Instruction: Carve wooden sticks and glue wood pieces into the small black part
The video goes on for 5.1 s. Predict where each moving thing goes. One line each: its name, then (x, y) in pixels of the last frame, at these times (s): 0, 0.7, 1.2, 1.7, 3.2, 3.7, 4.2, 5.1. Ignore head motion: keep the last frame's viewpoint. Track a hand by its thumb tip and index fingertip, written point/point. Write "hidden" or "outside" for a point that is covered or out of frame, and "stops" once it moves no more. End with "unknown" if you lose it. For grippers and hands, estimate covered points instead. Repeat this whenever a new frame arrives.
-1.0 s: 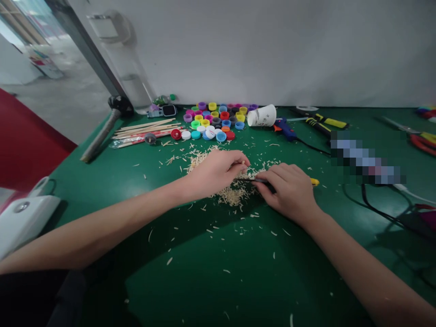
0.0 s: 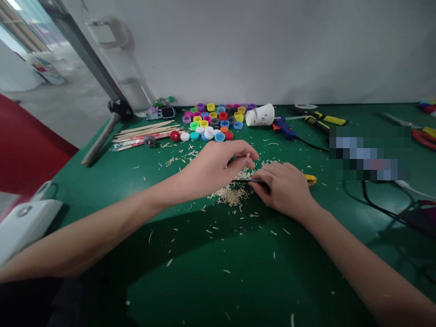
thin wooden stick piece: (248, 160) (243, 169) stops
left hand: (245, 158)/(256, 160) (244, 165)/(244, 166) (243, 165)/(244, 166) (242, 165)/(240, 167) (244, 166)/(241, 170) (243, 165)/(241, 170) (243, 164)/(240, 168) (245, 167)/(245, 170)

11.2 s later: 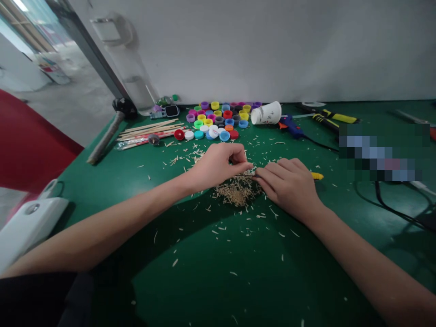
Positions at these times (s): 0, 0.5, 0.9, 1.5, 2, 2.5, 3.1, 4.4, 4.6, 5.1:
left hand: (252, 164)/(243, 169) (252, 165)/(245, 170) (251, 166)/(245, 170) (252, 167)/(246, 171) (250, 165)/(247, 169) (250, 165)/(248, 169) (250, 165)/(252, 168) (249, 166)/(252, 154) (249, 167)/(253, 155) (248, 165)/(256, 153)

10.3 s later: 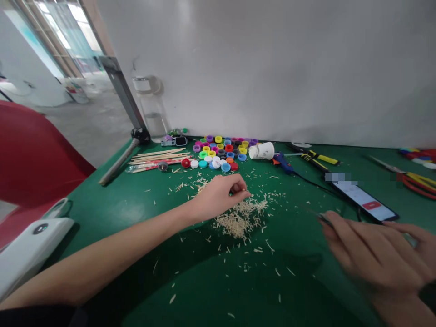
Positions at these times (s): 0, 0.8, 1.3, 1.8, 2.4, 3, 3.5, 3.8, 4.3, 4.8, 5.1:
yellow-handled scissors: (344, 229) (347, 238) (349, 244) (317, 238) (286, 233) (290, 234) (287, 228) stops
left hand: (251, 194)/(246, 194) (257, 196)/(252, 196) (254, 196)/(249, 196) (253, 194)/(255, 194) (254, 201)/(256, 203) (259, 208)/(261, 209) (259, 213)/(264, 215) (257, 208)/(258, 210) (258, 213)/(262, 215) (257, 209)/(259, 212) (259, 216)/(260, 220)

